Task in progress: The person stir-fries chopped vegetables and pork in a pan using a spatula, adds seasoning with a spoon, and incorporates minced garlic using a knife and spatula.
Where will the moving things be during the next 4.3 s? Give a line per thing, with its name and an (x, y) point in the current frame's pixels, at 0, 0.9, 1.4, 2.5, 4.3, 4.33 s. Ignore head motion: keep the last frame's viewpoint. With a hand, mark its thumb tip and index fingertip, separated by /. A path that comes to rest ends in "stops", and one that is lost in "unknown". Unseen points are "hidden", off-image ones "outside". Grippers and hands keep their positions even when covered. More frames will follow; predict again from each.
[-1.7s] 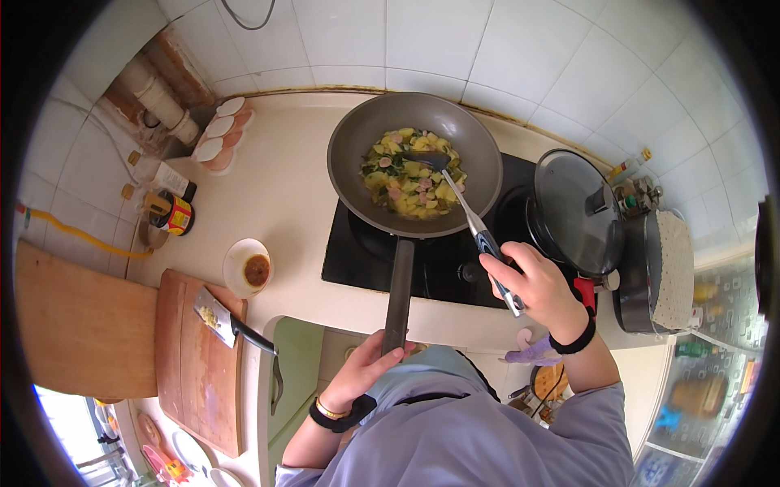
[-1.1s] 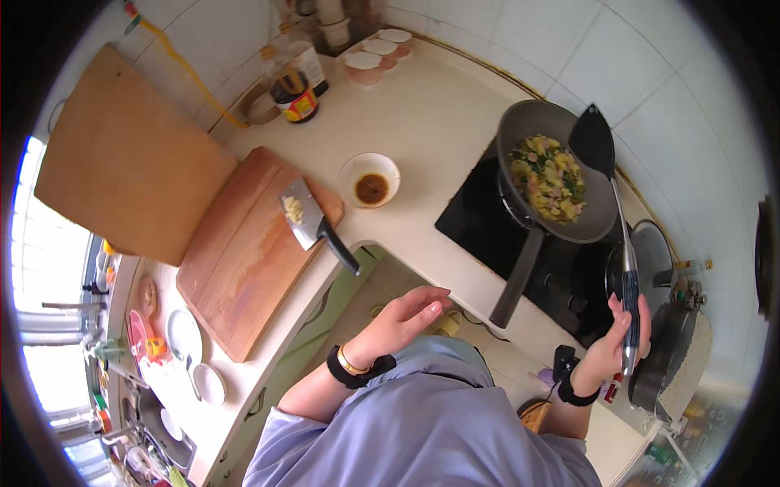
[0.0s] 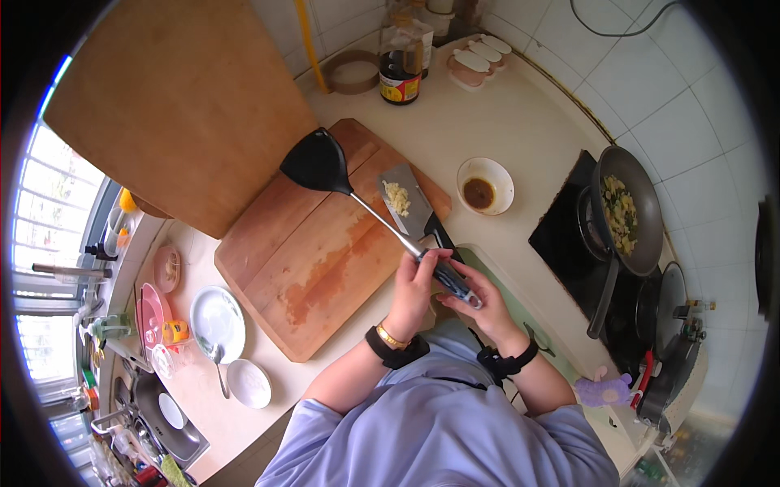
black spatula with steel shaft: (375, 215) (356, 207) (342, 227) (338, 209) (331, 207) (331, 207)
left hand: (431, 251)/(441, 252) (372, 266)/(374, 272) (370, 285)/(369, 286) (366, 263)/(368, 267) (360, 257)/(360, 269) (360, 257)/(359, 269)
right hand: (461, 287)/(459, 260) (511, 125)/(513, 124) (471, 81)/(485, 72) (480, 80)/(486, 79) (479, 57)/(483, 59) (479, 56)/(483, 57)

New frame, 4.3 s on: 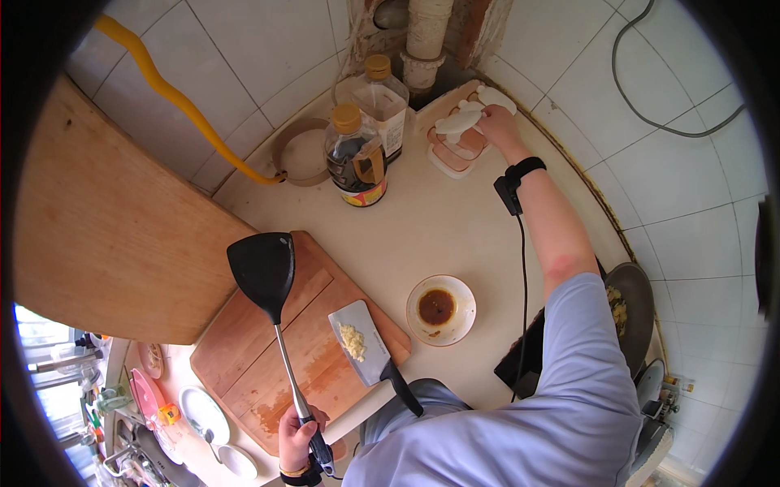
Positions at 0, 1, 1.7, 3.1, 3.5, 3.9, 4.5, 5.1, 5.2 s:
black spatula with steel shaft: (285, 359) (281, 359) (279, 360) (271, 369) (288, 378) (325, 399) (356, 416) (389, 431) (386, 430)
small white seasoning spoon: hidden hidden (467, 124) (482, 146) (612, 275) (672, 379) (671, 359) (685, 336) (684, 328)
white oval seasoning box lid: (472, 108) (475, 110) (469, 106) (491, 109) stops
left hand: (315, 422)/(317, 420) (313, 426)/(314, 420) (311, 427)/(315, 425) (300, 439)/(305, 432) (302, 445)/(305, 436) (321, 455)/(321, 446) unknown
right hand: (475, 117)/(480, 117) (481, 124)/(488, 125) (475, 112)/(481, 112) (501, 130)/(514, 141) (646, 267)/(640, 277) (687, 386)/(680, 395) (687, 366)/(681, 365) (698, 346)/(693, 341) (699, 338)/(694, 334)

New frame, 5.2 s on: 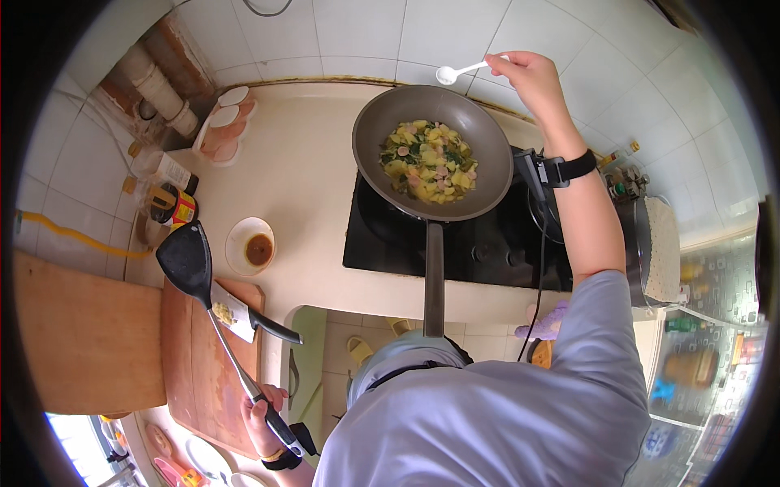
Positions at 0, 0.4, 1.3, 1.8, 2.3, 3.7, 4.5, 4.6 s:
black spatula with steel shaft: (225, 347) (227, 349) (233, 338) (213, 362) (197, 381) (176, 364) (173, 357) (173, 357)
small white seasoning spoon: (464, 69) (462, 56) (499, 84) (425, 88) (214, 121) (225, 94) (227, 101) (230, 103)
white oval seasoning box lid: (224, 116) (224, 116) (224, 116) (224, 116) (224, 116) (204, 134) (196, 134) (196, 134)
left hand: (261, 401)/(269, 401) (263, 401)/(272, 401) (267, 396)/(274, 395) (250, 416)/(259, 413) (236, 424)/(243, 420) (206, 396)/(216, 397) (200, 389)/(212, 390) (200, 389)/(211, 390)
right hand: (490, 57)/(491, 64) (486, 47)/(488, 52) (510, 98)/(511, 95) (464, 101)/(464, 91) (232, 119)/(232, 118) (231, 106)/(228, 109) (235, 109)/(236, 111) (239, 111)/(241, 112)

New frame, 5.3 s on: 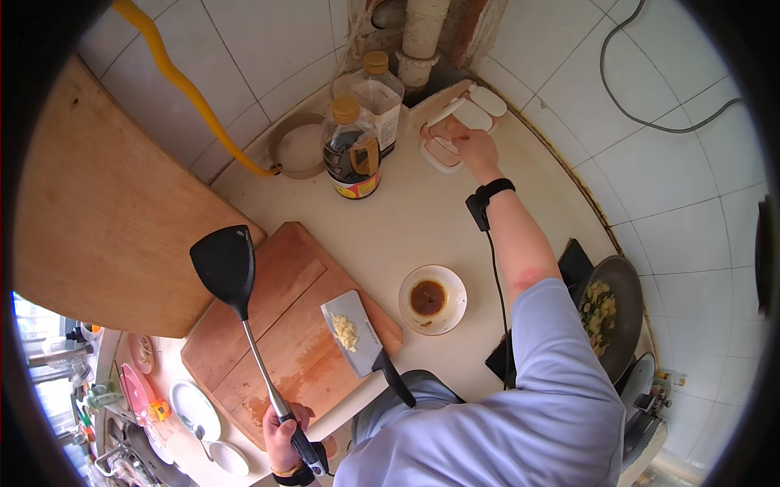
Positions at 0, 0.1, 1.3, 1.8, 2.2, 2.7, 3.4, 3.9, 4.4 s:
black spatula with steel shaft: (256, 354) (256, 354) (249, 361) (287, 365) (299, 373) (295, 375) (272, 374) (256, 379) (257, 386)
small white seasoning spoon: (448, 141) (450, 141) (476, 140) (664, 313) (666, 359) (678, 332) (662, 254) (470, 134) hidden
left hand: (292, 421)/(296, 417) (292, 421)/(295, 417) (280, 428)/(283, 421) (295, 423)/(296, 416) (302, 432)/(301, 423) (301, 436)/(299, 425) (291, 433)/(292, 423) (290, 444)/(292, 437) (297, 449)/(299, 441)
right hand: (459, 141)/(456, 134) (457, 141)/(456, 135) (496, 144)/(496, 156) (681, 330)/(672, 334) (673, 371)/(668, 373) (682, 346)/(677, 347) (679, 269)/(674, 271) (483, 132)/(483, 141) (465, 131)/(465, 113)

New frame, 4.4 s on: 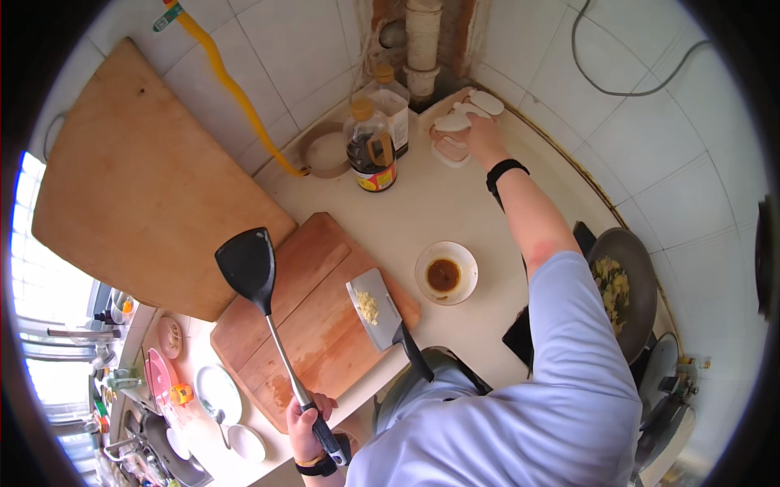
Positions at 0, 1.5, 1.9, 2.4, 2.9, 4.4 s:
black spatula with steel shaft: (280, 348) (641, 396) (656, 344) (647, 337) (662, 316) (665, 327)
white oval seasoning box lid: (451, 123) (480, 150) stops
left hand: (313, 411)/(316, 408) (544, 423)/(545, 409) (545, 427)/(546, 415) (545, 426)/(541, 424) stops
right hand: (465, 129)/(464, 114) (648, 436)/(654, 415) (653, 390)/(665, 369) (669, 364)/(661, 367) (685, 358)/(682, 340) (675, 368)/(676, 358)

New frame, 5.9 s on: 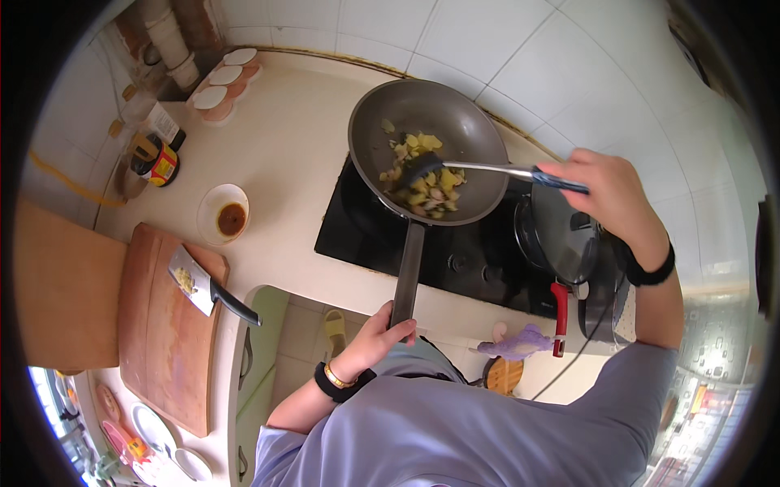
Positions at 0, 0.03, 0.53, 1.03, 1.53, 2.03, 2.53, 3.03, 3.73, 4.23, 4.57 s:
black spatula with steel shaft: (490, 168) (500, 175) (520, 192) (529, 174) (495, 144) (484, 110) (558, 202) (526, 157) (490, 144) (509, 214) (497, 185)
right hand: (568, 192)/(551, 168) (582, 203)/(565, 178) (574, 239)/(570, 212) (574, 194)/(570, 204) (559, 173)/(556, 179) (540, 135)/(540, 131) (627, 249)/(618, 216) (575, 206)/(577, 185) (545, 162)/(544, 172) (580, 275)/(581, 241) (553, 243)/(550, 212)

